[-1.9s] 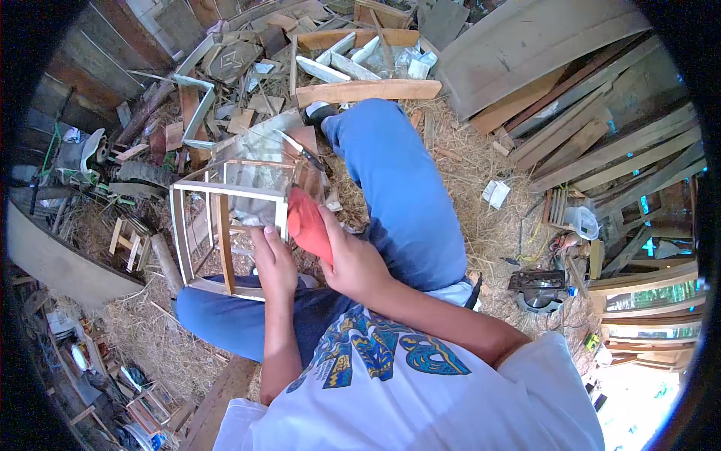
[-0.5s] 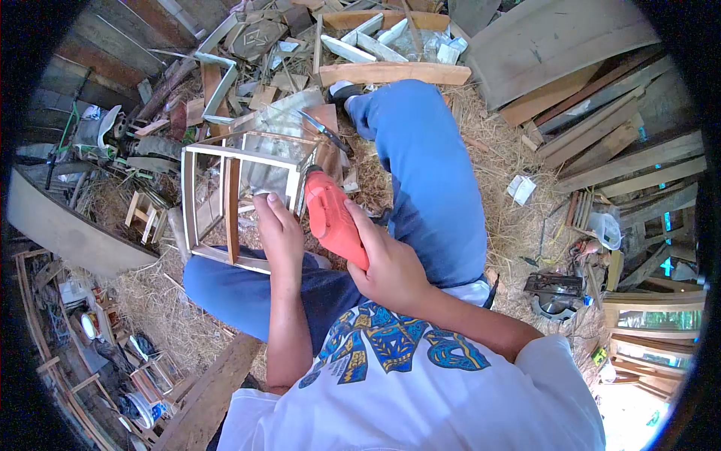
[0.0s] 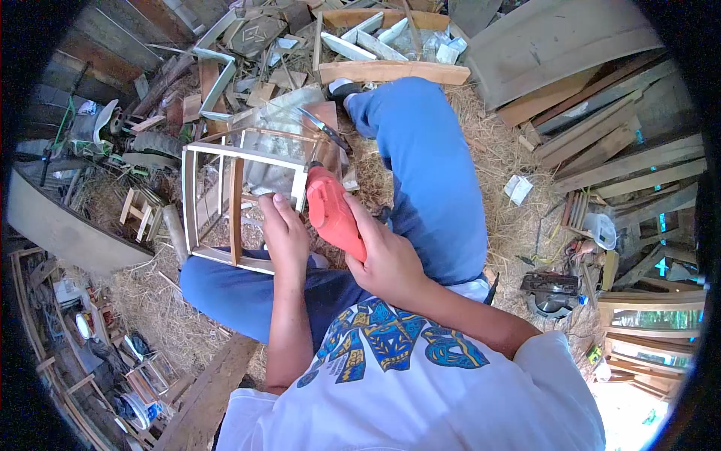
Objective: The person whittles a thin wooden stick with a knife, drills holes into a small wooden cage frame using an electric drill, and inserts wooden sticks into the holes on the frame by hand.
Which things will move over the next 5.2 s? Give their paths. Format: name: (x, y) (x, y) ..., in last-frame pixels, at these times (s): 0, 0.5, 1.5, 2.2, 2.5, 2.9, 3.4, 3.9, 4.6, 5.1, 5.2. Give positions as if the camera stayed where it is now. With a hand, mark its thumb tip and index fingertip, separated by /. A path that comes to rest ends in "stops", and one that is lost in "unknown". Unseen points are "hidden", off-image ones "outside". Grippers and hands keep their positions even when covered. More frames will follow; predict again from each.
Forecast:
small wooden cage frame: (249, 198) (249, 200) (242, 200) (248, 201) (247, 199) (248, 198) (224, 200) (202, 223) (191, 205) (199, 210) (201, 213)
red electric drill: (332, 212) (331, 213) (337, 202) (361, 193) (368, 192) (376, 200) (378, 197) (396, 198) (410, 218) (405, 243) (401, 244)
left hand: (279, 196)/(281, 201) (278, 196)/(282, 201) (286, 206)/(281, 206) (291, 204)/(287, 201) (289, 200)/(285, 199) (294, 201)/(289, 200) (284, 198)/(262, 181) (156, 264)/(158, 247) (105, 310)/(109, 285) stops
right hand: (349, 252)/(356, 191) (351, 253)/(353, 196) (345, 235)/(345, 186) (364, 231)/(362, 224) (372, 233)/(370, 228) (381, 244)/(378, 234) (387, 251)/(379, 229) (416, 256)/(395, 229) (468, 294)/(409, 259) (463, 323)/(411, 262) (462, 312)/(413, 267)

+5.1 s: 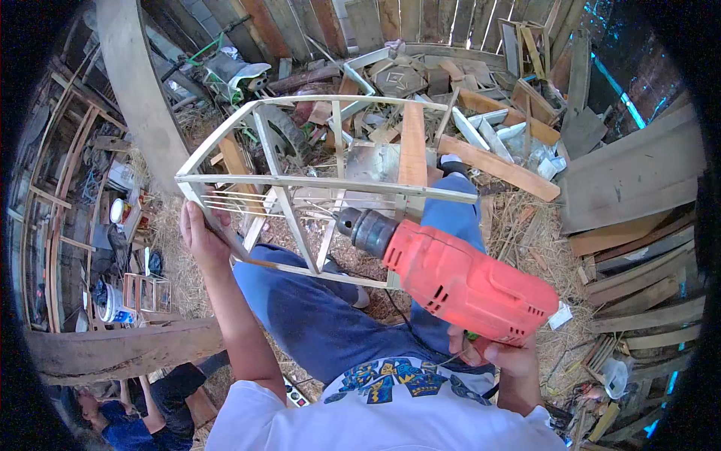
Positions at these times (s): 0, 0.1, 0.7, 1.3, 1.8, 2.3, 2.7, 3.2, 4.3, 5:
small wooden cage frame: (315, 189) (316, 192) (324, 197) (327, 200) (329, 202) (323, 203) (323, 203) (326, 202) (322, 197) (322, 194)
red electric drill: (464, 282) (463, 280) (458, 270) (462, 273) (461, 275) (454, 275) (456, 271) (459, 273) (475, 271) (476, 266)
left hand: (186, 202)/(203, 189) (188, 205)/(205, 191) (193, 212)/(209, 198) (196, 209)/(215, 197) (199, 207)/(218, 199) (197, 213)/(217, 202) (200, 218)/(217, 206) (199, 223)/(217, 211) (195, 228)/(213, 218) (192, 225)/(212, 209)
right hand: (478, 360)/(461, 299) (484, 344)/(461, 304) (482, 342)/(457, 289) (487, 339)/(459, 289) (486, 336)/(457, 302) (470, 332)/(451, 298) (470, 328)/(453, 306) (472, 326)/(449, 312) (485, 324)/(474, 309) (481, 323)/(470, 307)

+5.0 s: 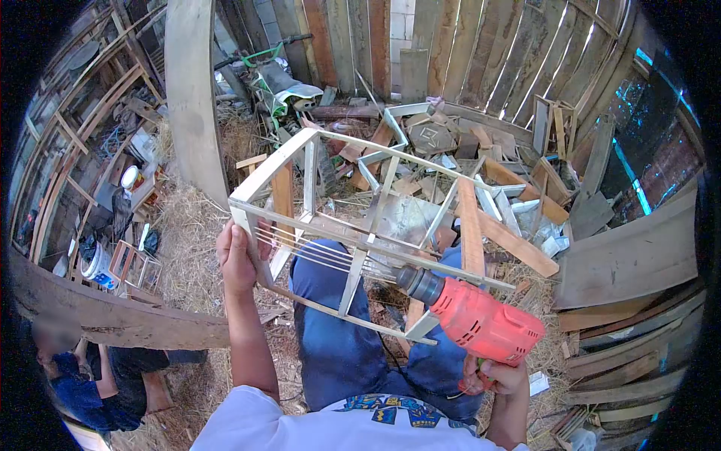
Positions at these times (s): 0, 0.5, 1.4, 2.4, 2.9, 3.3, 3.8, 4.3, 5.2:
small wooden cage frame: (363, 232) (364, 231) (365, 233) (347, 221) (351, 216) (349, 213) (347, 214) (362, 215) (370, 210)
red electric drill: (483, 322) (484, 320) (485, 320) (505, 307) (511, 320) (513, 312) (504, 304) (507, 304) (503, 286)
left hand: (232, 224)/(253, 215) (232, 224)/(255, 216) (236, 224)/(260, 222) (237, 219)/(260, 213) (234, 231)/(261, 209) (236, 233)/(256, 205) (287, 220)/(235, 184) (365, 256)/(267, 196) (371, 210)/(369, 208)
right hand: (480, 371)/(471, 356) (484, 367)/(473, 358) (484, 372)/(476, 368) (510, 355)/(479, 348) (509, 368)/(479, 357) (512, 368)/(481, 355) (510, 359)/(479, 347) (511, 354)/(484, 342) (513, 338)/(484, 326)

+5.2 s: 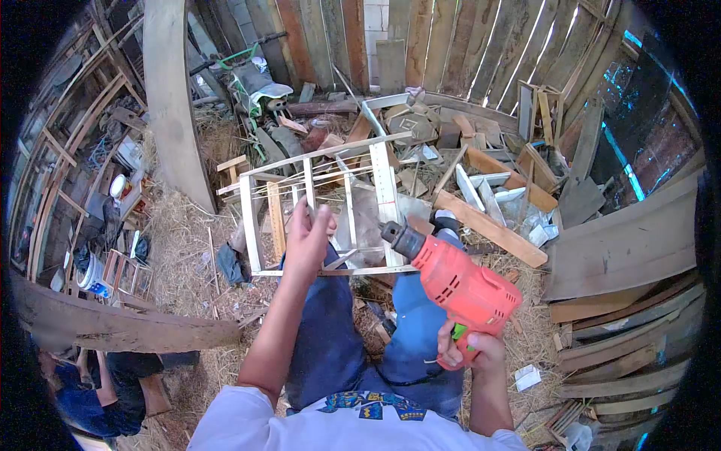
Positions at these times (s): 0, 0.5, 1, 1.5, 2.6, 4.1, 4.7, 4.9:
small wooden cage frame: (324, 209) (329, 211) (328, 225) (330, 225) (348, 220) (358, 223) (349, 224) (345, 224)
red electric drill: (464, 285) (442, 245) (442, 231) (456, 253) (474, 259) (469, 264) (476, 267) (475, 267)
left hand: (325, 209)/(324, 206) (305, 183)/(322, 194) (304, 188)/(321, 199) (314, 201)/(318, 190) (326, 210)/(342, 207) (341, 219)/(358, 219) (342, 239)/(361, 238) (339, 243)/(359, 242)
right hand: (475, 343)/(445, 329) (456, 299)/(429, 288) (462, 282)/(432, 276) (475, 313)/(444, 301) (502, 314)/(467, 299) (486, 305)/(463, 285) (514, 294)/(472, 297) (512, 292)/(473, 295)

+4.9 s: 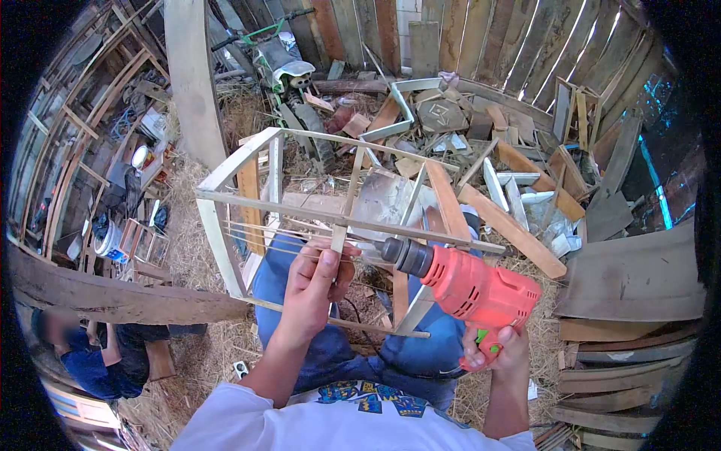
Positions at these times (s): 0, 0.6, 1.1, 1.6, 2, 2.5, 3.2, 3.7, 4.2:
small wooden cage frame: (338, 228) (326, 226) (328, 226) (333, 226) (334, 226) (336, 228) (344, 231) (303, 204) (244, 169)
red electric drill: (479, 290) (477, 288) (478, 288) (478, 289) (475, 288) (470, 285) (498, 307) (548, 311) (430, 183)
left hand: (328, 248)/(352, 248) (323, 251)/(343, 256) (324, 252)/(344, 257) (327, 251)/(347, 254) (328, 250)/(347, 253) (329, 250)/(350, 256) (351, 245)/(362, 259) (291, 190)/(307, 203) (227, 152)/(240, 157)

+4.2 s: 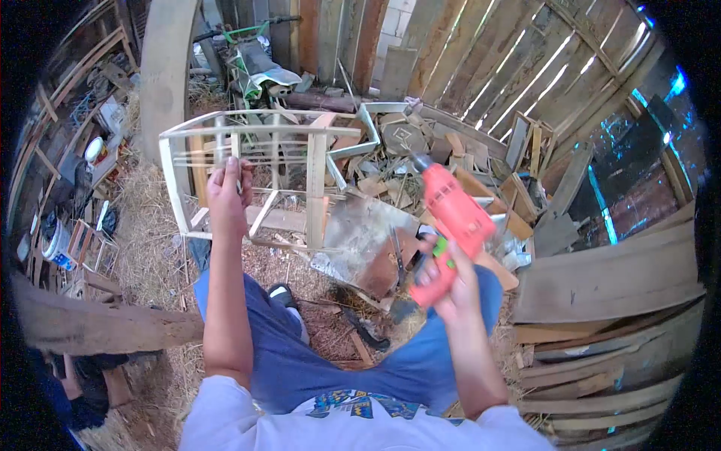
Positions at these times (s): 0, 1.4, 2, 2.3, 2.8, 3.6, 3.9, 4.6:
small wooden cage frame: (250, 180) (253, 191) (218, 197) (187, 207) (180, 202) (309, 195) (332, 232) (332, 233)
red electric drill: (455, 214) (353, 250) (336, 242) (290, 235) (277, 243) (280, 248) stops
left hand: (234, 158)/(247, 166) (253, 174)/(257, 182) (206, 173)/(212, 181) (183, 184)/(190, 193) (171, 189)/(179, 193) (310, 173)/(314, 183) (338, 218)/(339, 228) (329, 198)/(330, 201)
right hand: (455, 241)/(434, 237) (351, 259)/(350, 261) (331, 257)/(340, 252) (294, 245)/(298, 242) (281, 249)/(279, 244) (376, 150)/(370, 150) (350, 176)/(348, 177) (347, 209)/(346, 208)

